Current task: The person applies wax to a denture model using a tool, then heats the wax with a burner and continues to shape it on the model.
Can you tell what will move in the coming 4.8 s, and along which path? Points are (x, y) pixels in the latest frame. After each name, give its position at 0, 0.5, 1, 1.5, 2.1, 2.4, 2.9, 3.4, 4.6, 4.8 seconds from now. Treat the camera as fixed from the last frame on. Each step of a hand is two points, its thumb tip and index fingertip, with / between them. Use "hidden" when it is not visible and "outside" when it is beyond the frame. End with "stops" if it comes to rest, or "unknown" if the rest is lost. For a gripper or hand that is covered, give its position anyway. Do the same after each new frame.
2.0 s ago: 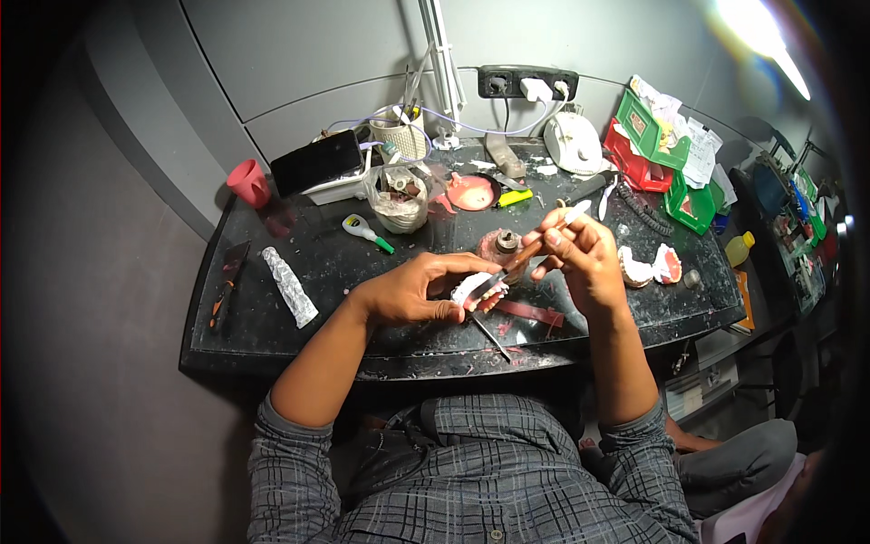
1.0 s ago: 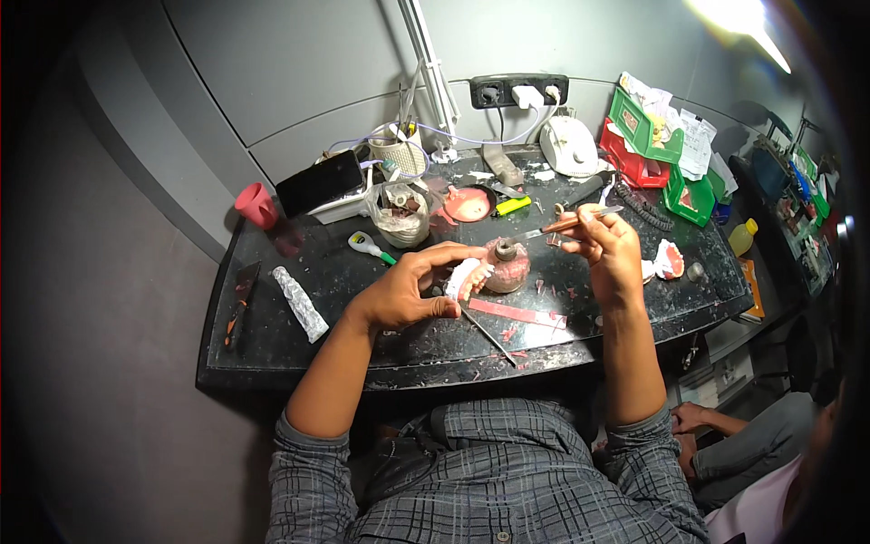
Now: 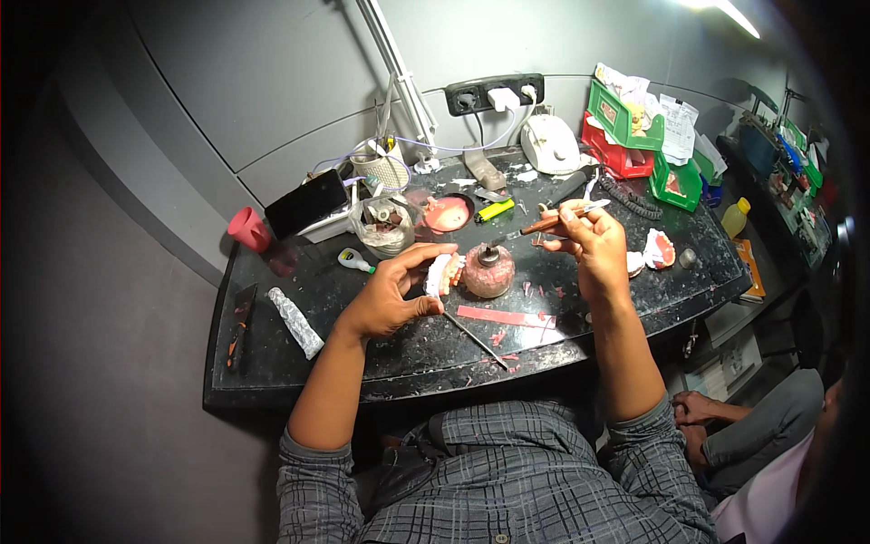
white denture model with pink wax and teeth: (444, 275) (444, 270) (442, 272) (443, 270) (448, 270) (447, 261) (462, 272) (441, 279) (380, 225) (430, 258)
left hand: (447, 311)/(452, 247) (449, 309)/(452, 244) (447, 305)/(450, 245) (449, 308)/(450, 243) (456, 310)/(456, 246) (454, 297)/(446, 240) (452, 288)/(467, 289) (444, 294)/(436, 303) (408, 242)/(377, 217) (456, 286)/(424, 241)

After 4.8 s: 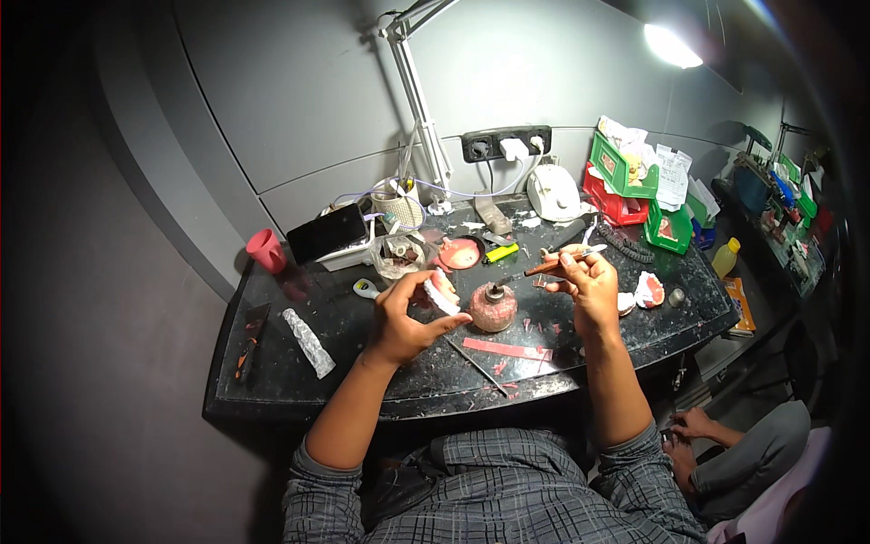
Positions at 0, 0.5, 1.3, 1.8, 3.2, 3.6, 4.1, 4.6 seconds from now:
white denture model with pink wax and teeth: (442, 292) (466, 313) (470, 319) stops
wax knife with wooden handle: (546, 267) (542, 270) (532, 281) (533, 280) (530, 286) (532, 284) (557, 259) (540, 274)
left hand: (464, 319)/(438, 277) (477, 346)/(462, 295) (478, 351)/(468, 299) (480, 355)/(469, 300) (479, 362)/(475, 306) (479, 361)/(476, 307) (478, 353)/(472, 298) (478, 353)/(472, 298)
right hand: (566, 254)/(562, 251) (560, 261)/(556, 254) (549, 276)/(546, 267) (551, 274)/(546, 266) (547, 277)/(543, 269) (550, 276)/(547, 267) (581, 247)/(572, 247) (561, 260)/(559, 254)

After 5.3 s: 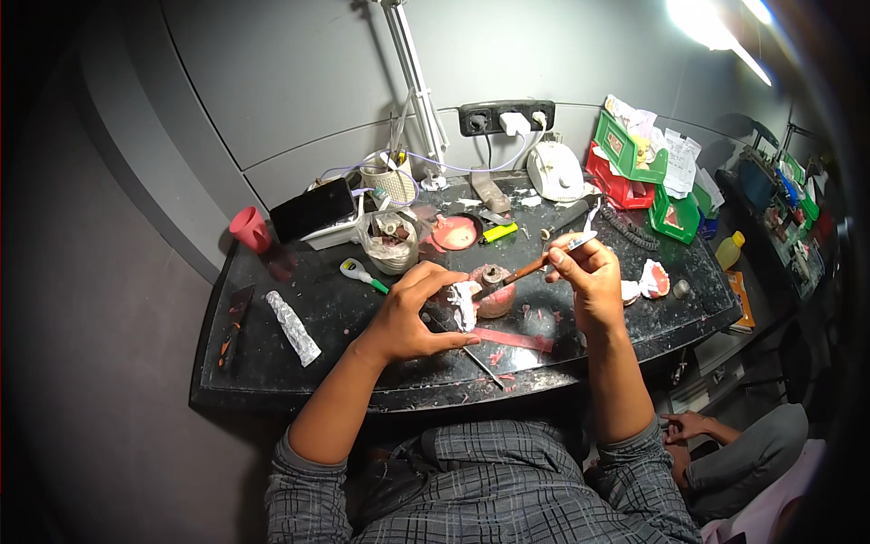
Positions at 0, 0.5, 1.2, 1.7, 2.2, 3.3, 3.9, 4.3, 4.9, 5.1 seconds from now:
right hand: (552, 251)/(554, 244) (550, 256)/(556, 246) (548, 260)/(553, 250) (557, 255)/(563, 244) (544, 267)/(549, 254) (552, 262)/(557, 248) stops

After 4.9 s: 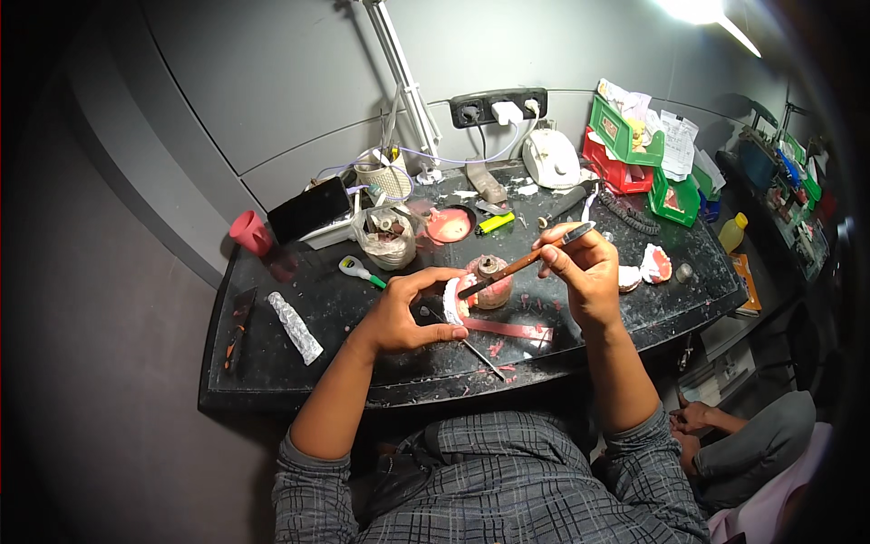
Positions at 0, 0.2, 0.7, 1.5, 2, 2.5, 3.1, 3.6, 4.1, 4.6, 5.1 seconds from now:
wax knife with wooden handle: (526, 260) (526, 261) (535, 249) (540, 242) (543, 238) (520, 259) (518, 270) (518, 270) (518, 271) (529, 262) (547, 238)
left hand: (459, 337)/(463, 277) (458, 337)/(463, 277) (459, 333)/(461, 274) (459, 318)/(449, 269) (457, 324)/(453, 270) (459, 336)/(463, 278) (463, 333)/(466, 278) (460, 336)/(467, 282) (459, 336)/(465, 287) (458, 332)/(462, 286) (456, 324)/(449, 259)
right hand: (545, 251)/(546, 237) (546, 251)/(547, 238) (558, 239)/(558, 228) unknown

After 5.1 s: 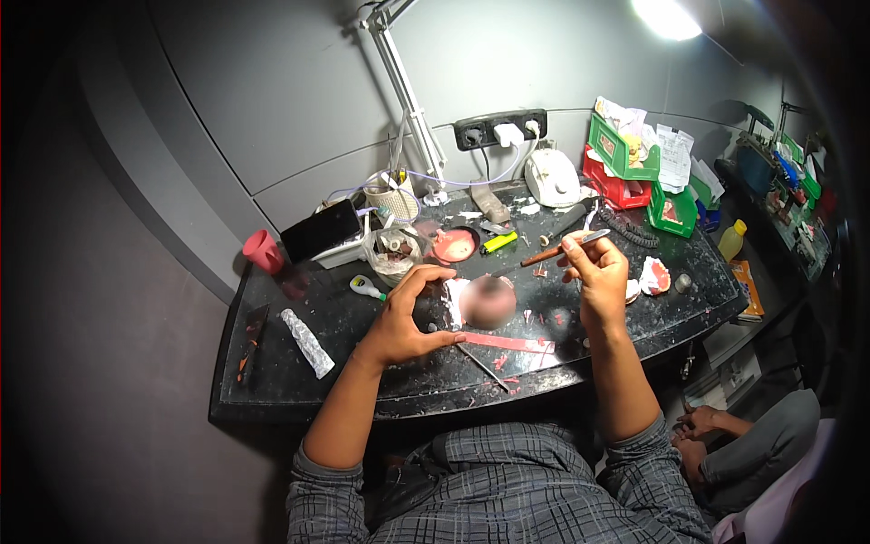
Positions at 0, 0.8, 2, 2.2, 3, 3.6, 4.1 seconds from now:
white denture model with pink wax and teeth: (455, 302) (401, 286) (435, 288) (442, 297) (446, 294) (439, 291) (419, 310)
left hand: (461, 338)/(454, 276) (370, 254)/(417, 278) (430, 311)/(438, 264) (443, 333)/(449, 267) (440, 318)/(454, 273) (418, 295)/(439, 273) (396, 280)/(446, 281)

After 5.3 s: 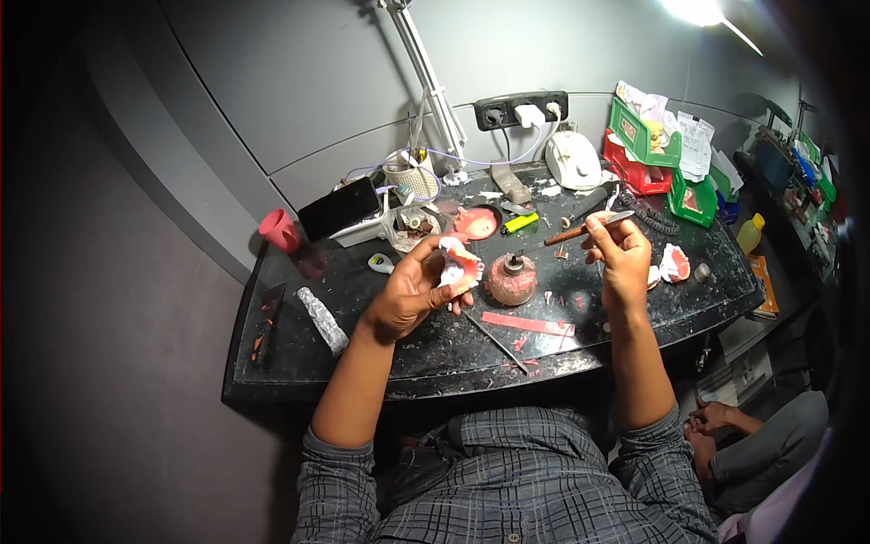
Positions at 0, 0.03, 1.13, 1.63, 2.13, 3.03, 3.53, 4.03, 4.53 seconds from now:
white denture model with pink wax and teeth: (459, 267) (459, 267) (447, 267) (482, 333) (482, 350) (490, 368) (482, 372) stops
wax knife with wooden handle: (571, 233) (571, 232) (565, 258) stops
flat metal carving tool: hidden hidden (591, 239) (591, 239) (589, 277) (568, 405) (548, 415) (544, 411) (539, 408)
left hand: (452, 288)/(458, 236) (453, 288)/(458, 236) (407, 261)/(455, 245) (444, 346)/(489, 295) (437, 368)/(489, 309) (482, 409)/(490, 318) (482, 420)/(488, 319) (480, 413)/(487, 320) (476, 404)/(485, 318)
right hand: (591, 221)/(591, 218) (591, 221)/(590, 218) (591, 258)/(608, 257) (610, 257)/(610, 250) (615, 250)/(620, 232) (523, 374)/(528, 354) (506, 386)/(510, 363) (510, 380)/(510, 360) (513, 377)/(511, 355)

